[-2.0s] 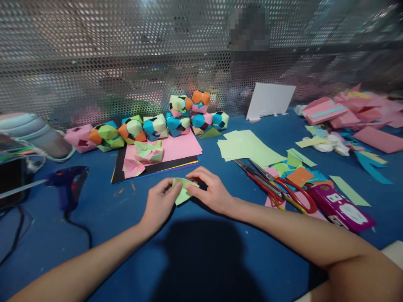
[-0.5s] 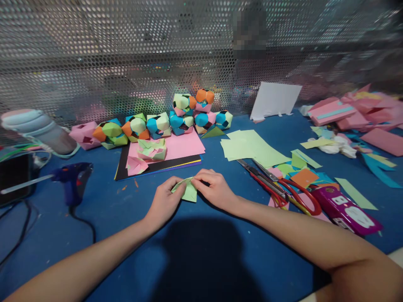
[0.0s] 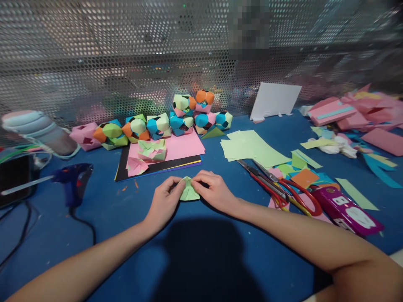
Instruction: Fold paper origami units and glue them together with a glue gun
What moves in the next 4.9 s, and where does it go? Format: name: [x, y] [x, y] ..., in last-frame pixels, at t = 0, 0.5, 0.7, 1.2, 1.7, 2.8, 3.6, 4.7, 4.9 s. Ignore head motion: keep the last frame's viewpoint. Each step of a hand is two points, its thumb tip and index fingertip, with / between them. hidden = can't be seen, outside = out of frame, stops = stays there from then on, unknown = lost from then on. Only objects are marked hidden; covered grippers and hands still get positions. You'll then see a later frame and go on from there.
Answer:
light green folded origami unit: [188, 190] [189, 191] [189, 191] [189, 192] [188, 194] [190, 195] [188, 201] [185, 190] [189, 193]
right hand: [192, 182]/[191, 188] [192, 183]/[192, 190] [193, 184]/[192, 190] [192, 185]/[193, 193] [191, 185]/[190, 190] [192, 184]/[191, 190] [188, 190]/[194, 199] [188, 192]/[192, 194] [190, 192]/[193, 193]

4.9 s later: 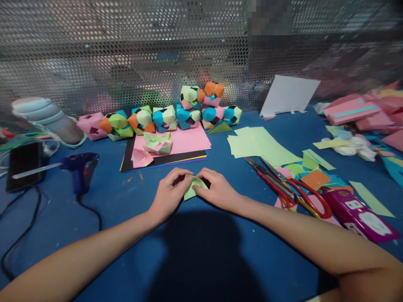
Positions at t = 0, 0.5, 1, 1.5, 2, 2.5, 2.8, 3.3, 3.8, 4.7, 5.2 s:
left hand: [192, 177]/[193, 176] [190, 182]/[191, 176] [188, 182]/[192, 178] [191, 181]/[189, 177] [193, 179]/[196, 172] [192, 180]/[195, 171] [193, 179]/[198, 178] [193, 178]/[195, 181] [193, 179]/[196, 182] [195, 180]/[190, 181] [195, 180]/[186, 180]
right hand: [194, 186]/[198, 187] [195, 184]/[196, 184] [195, 181]/[193, 183] [198, 176]/[203, 184] [201, 179]/[206, 184] [200, 178]/[207, 185] [203, 184]/[210, 188] [198, 179]/[202, 188] [197, 178]/[201, 187] stops

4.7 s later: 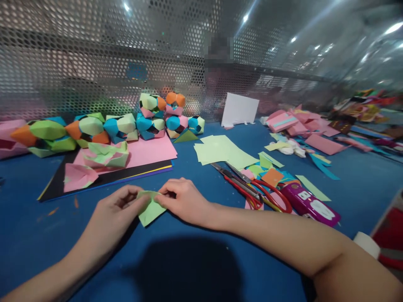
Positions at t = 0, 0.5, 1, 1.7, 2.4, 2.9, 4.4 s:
right hand: [154, 197]/[159, 203] [154, 197]/[160, 205] [155, 199]/[161, 204] [152, 197]/[167, 207] [152, 201]/[161, 209] [156, 189]/[153, 186] [154, 193]/[147, 191]

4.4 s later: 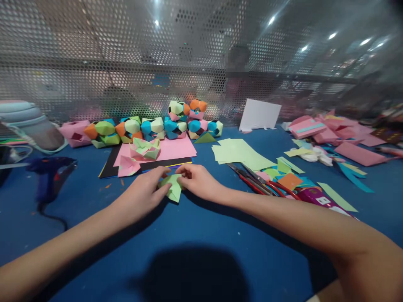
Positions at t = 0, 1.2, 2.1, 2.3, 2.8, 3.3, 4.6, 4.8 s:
light green folded origami unit: [174, 187] [156, 173] [163, 179] [165, 182] [168, 188] [166, 189] [158, 185] [158, 185]
small light green paper square: [228, 151] hidden [206, 164] [205, 165] [206, 159] [217, 129] [219, 147] [219, 147]
left hand: [173, 182]/[174, 177] [154, 170]/[156, 162] [159, 179]/[166, 171] [159, 180]/[167, 173] [162, 185]/[174, 179] [161, 184]/[173, 183] [164, 169]/[165, 174] [168, 171]/[170, 174]

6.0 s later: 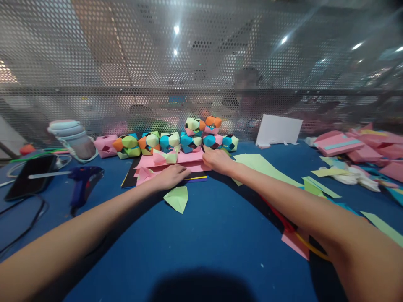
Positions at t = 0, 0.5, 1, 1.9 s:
left hand: [192, 171]/[189, 177] [183, 170]/[185, 165] [181, 175]/[183, 166] [185, 171]/[187, 171]
right hand: [204, 159]/[206, 160] [199, 170]/[201, 170] stops

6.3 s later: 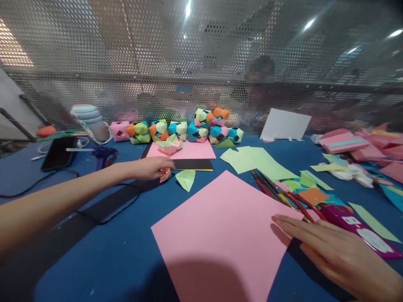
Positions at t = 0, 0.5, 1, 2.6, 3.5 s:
light green folded origami unit: [186, 180] [186, 180] [196, 164] [211, 157] [215, 159]
large pink paper sheet: [224, 235] [219, 228] [219, 228] [219, 228] [211, 228]
pink folded origami unit: [165, 174] [162, 172] [175, 158] [195, 146] [193, 146]
left hand: [164, 172]/[174, 173] [160, 168]/[164, 171] [168, 160]/[180, 151] [198, 150]/[197, 142] outside/[219, 291]
right hand: [303, 238]/[277, 227] [202, 177]/[195, 164] [203, 163]/[200, 164] [212, 155]/[212, 155] [234, 207]/[234, 197]

